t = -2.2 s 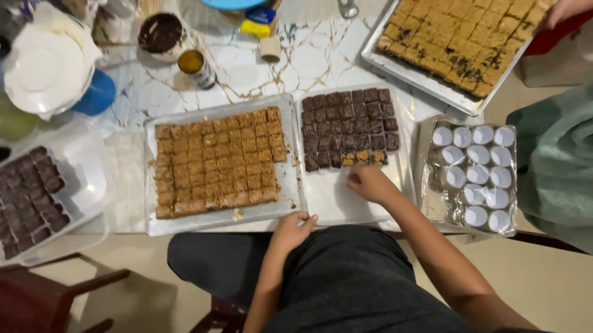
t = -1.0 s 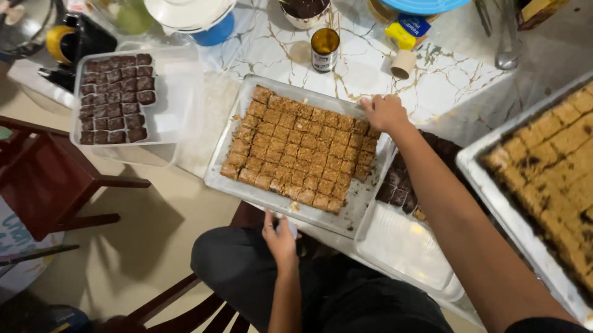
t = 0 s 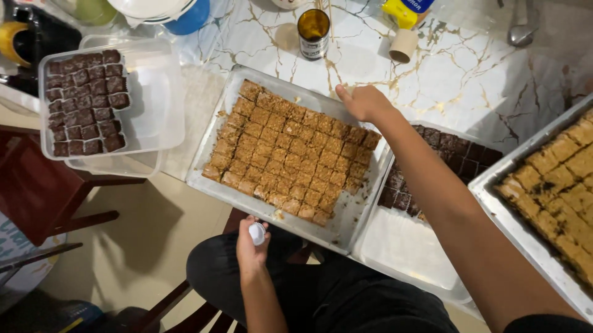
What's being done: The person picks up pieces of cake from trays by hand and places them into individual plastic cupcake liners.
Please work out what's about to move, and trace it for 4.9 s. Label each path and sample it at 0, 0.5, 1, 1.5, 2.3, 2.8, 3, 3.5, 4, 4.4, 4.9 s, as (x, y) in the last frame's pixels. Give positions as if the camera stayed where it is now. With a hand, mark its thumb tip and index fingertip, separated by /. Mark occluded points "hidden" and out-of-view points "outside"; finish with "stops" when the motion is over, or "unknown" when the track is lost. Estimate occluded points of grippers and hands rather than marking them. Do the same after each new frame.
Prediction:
metal tray of brown cake squares: (291, 157) (292, 167) (287, 160) (310, 137) (361, 122) (419, 68) (570, 158) stops
metal tray of yellow cake squares with dark flecks: (549, 199) (549, 199) (549, 199) (549, 199) (549, 199) (549, 199) (549, 199) (543, 252) (556, 222) (446, 200) (315, 222)
stack of white cupcake liners: (257, 233) (251, 239) (253, 238) (250, 206) (295, 184) (310, 146) (330, 220) (393, 296) (391, 267) (317, 260) (239, 303)
left hand: (250, 218)/(252, 218) (248, 221)/(248, 214) (248, 224)/(246, 219) (248, 187)/(245, 171) (297, 166)/(296, 147) (304, 117)/(318, 105) (336, 199)/(347, 198) (408, 291)/(405, 291) (402, 257)/(399, 258) (324, 249)/(324, 249) (242, 290)/(242, 288)
right hand: (338, 85)/(357, 110) (345, 87)/(338, 105) (355, 73)/(343, 94) (454, 55)/(403, 90) outside/(500, 105) outside outside outside outside (579, 127)/(577, 135) (385, 130)/(389, 139)

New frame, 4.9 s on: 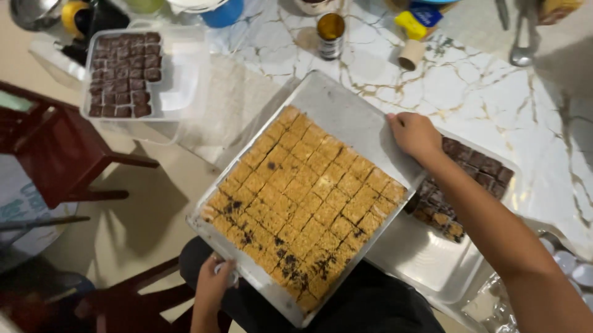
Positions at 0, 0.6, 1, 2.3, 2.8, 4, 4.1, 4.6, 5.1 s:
metal tray of yellow cake squares with dark flecks: (310, 196) (274, 178) (293, 174) (287, 194) stops
stack of white cupcake liners: (227, 272) (227, 258) (231, 250) (320, 253) (322, 251) (319, 251) (314, 246) (296, 251) (297, 246)
white cupcake liner: hidden hidden hidden hidden hidden (338, 240) (332, 236) (312, 242) (313, 237)
left hand: (232, 259)/(232, 258) (227, 245)/(230, 243) (233, 234)/(236, 231) (324, 247)/(331, 236) (334, 245)/(339, 240) (335, 246)/(336, 238) (330, 244)/(330, 237) (309, 245)/(308, 242) (310, 241)/(307, 236)
right hand: (391, 114)/(394, 126) (321, 98)/(328, 101) (366, 93)/(369, 102) (384, 238)/(384, 226) (341, 258)/(342, 246) (345, 241)/(349, 239) (345, 235)/(350, 233) (377, 179)/(372, 166) (365, 170)/(369, 161)

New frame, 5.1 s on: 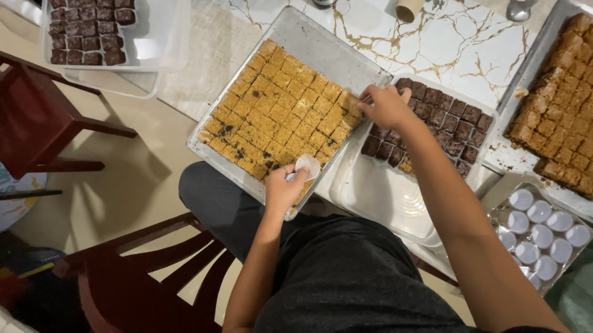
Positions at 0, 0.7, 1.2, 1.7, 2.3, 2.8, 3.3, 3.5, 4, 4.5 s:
stack of white cupcake liners: (292, 176) (284, 179) (294, 172) (295, 137) (295, 149) (291, 158) (292, 161) (297, 163) (300, 156) (315, 169)
white cupcake liner: (309, 166) (299, 169) (310, 168) (308, 134) (306, 144) (295, 145) (296, 150) (303, 150) (311, 145) (319, 149)
yellow-topped chocolate cake square: (357, 107) (360, 95) (308, 126) (306, 124) (302, 131) hidden hidden hidden hidden (343, 144)
left hand: (306, 168)/(302, 167) (296, 170)/(296, 170) (305, 167)/(297, 136) (305, 136)/(297, 124) (303, 144)/(305, 137) (295, 147)/(303, 139) (294, 148)/(303, 143) (301, 149)/(307, 141) (308, 146)/(309, 140) (317, 145)/(334, 145)
right hand: (359, 107)/(363, 101) (365, 90)/(365, 87) (314, 126)/(314, 117) (324, 138)/(321, 122) (317, 136)/(315, 128) (316, 133)/(312, 125) (359, 95)/(355, 94) (374, 87)/(375, 87) (368, 88)/(372, 80) (355, 137)/(333, 131)

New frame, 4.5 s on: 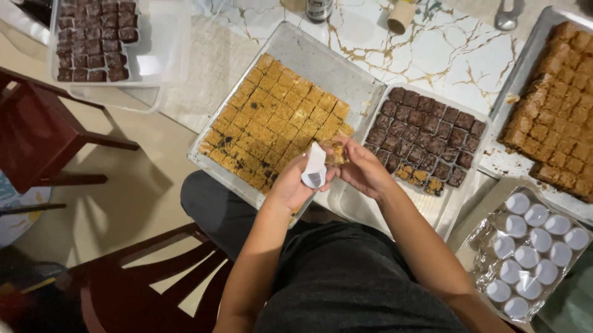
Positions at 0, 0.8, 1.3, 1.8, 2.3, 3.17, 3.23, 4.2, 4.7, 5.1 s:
stack of white cupcake liners: (312, 178) (313, 179) (317, 172) (319, 175) (329, 181) (328, 189) (328, 189) (330, 194) (345, 196) hidden
white cupcake liner: (316, 158) (322, 158) (332, 161) (336, 165) (345, 162) (345, 169) (345, 169) (372, 189) (449, 199) (448, 198)
yellow-topped chocolate cake square: (335, 153) (349, 153) (346, 161) (343, 162) (349, 161) (349, 170) (349, 170) (373, 190) (451, 200) (449, 199)
left hand: (313, 154)/(330, 154) (319, 162)/(320, 154) (329, 165)/(322, 162) (332, 165)/(331, 160) (335, 166)/(337, 166) (340, 170)/(347, 168) (342, 171)/(348, 168) (346, 185)/(347, 169) (363, 187)/(369, 178) (425, 195)/(435, 182)
right hand: (351, 146)/(330, 140) (362, 150)/(348, 148) (357, 169)/(358, 155) (347, 180)/(355, 162) (348, 179)/(359, 168) (352, 186)/(353, 177) (351, 186)/(353, 177) (370, 204)/(371, 181) (442, 202)/(463, 200) (439, 215)/(463, 200)

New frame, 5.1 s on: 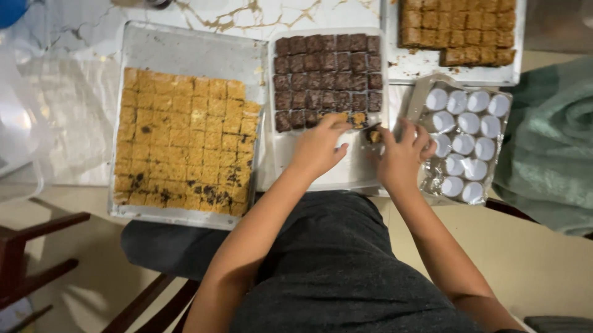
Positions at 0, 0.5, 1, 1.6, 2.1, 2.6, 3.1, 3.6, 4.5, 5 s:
stack of white cupcake liners: hidden hidden hidden hidden (332, 154) (271, 166) (252, 174) (232, 186) (217, 199) (215, 194)
white cupcake liner: (373, 135) (373, 134) (373, 127) (374, 121) (377, 126) (373, 120) stops
yellow-topped chocolate cake square: (374, 135) (373, 134) (373, 127) (374, 120) (376, 124) (373, 119) stops
white cupcake liner: hidden hidden hidden hidden hidden hidden hidden (242, 172) (228, 182) (228, 177)
yellow-topped chocolate cake square: hidden hidden hidden hidden hidden (248, 111) (248, 111) (248, 111) (230, 127) (234, 126)
left hand: (346, 147)/(349, 130) (351, 133)/(360, 127) (347, 138)/(364, 123) (332, 166)/(331, 156) (339, 158)/(337, 150) (281, 159)/(284, 154) (264, 165)/(269, 161) (237, 174)/(239, 169) (221, 188)/(225, 184) (222, 183)/(225, 182)
right hand: (370, 156)/(382, 133) (382, 143)/(382, 131) (379, 134)/(386, 117) (361, 136)/(376, 120) (364, 141)/(375, 131) (306, 155)/(311, 144) (266, 175)/(268, 165) (246, 170)/(248, 165) (233, 145)/(228, 135) (232, 142)/(230, 115)

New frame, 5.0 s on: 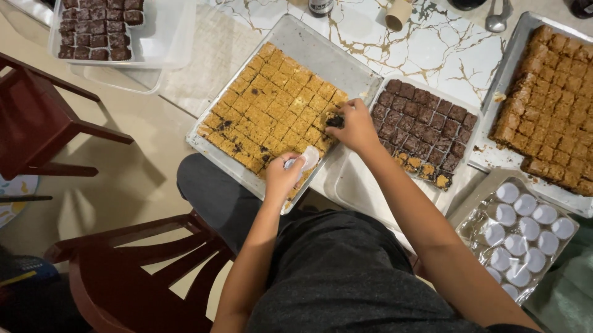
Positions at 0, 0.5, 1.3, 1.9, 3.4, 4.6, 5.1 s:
stack of white cupcake liners: (290, 164) (305, 155) (317, 174) (319, 181) (315, 181) (322, 170) (321, 161)
white cupcake liner: (309, 157) (317, 152) (331, 158) (337, 170) (366, 155) (356, 150) hidden
yellow-topped chocolate cake square: (335, 120) (320, 144) (333, 157) (335, 168) (366, 153) (356, 148) hidden
left hand: (302, 159)/(302, 159) (314, 148)/(316, 147) (321, 152)/(327, 156) (325, 158)/(330, 168) (319, 161)/(331, 164) (324, 168)/(334, 158) (334, 160)/(337, 158)
right hand: (328, 131)/(340, 110) (322, 158)/(320, 144) (331, 171)/(337, 150) (339, 193)/(329, 157) (363, 164)/(373, 146) (336, 163)/(344, 155) (337, 155)/(341, 149)

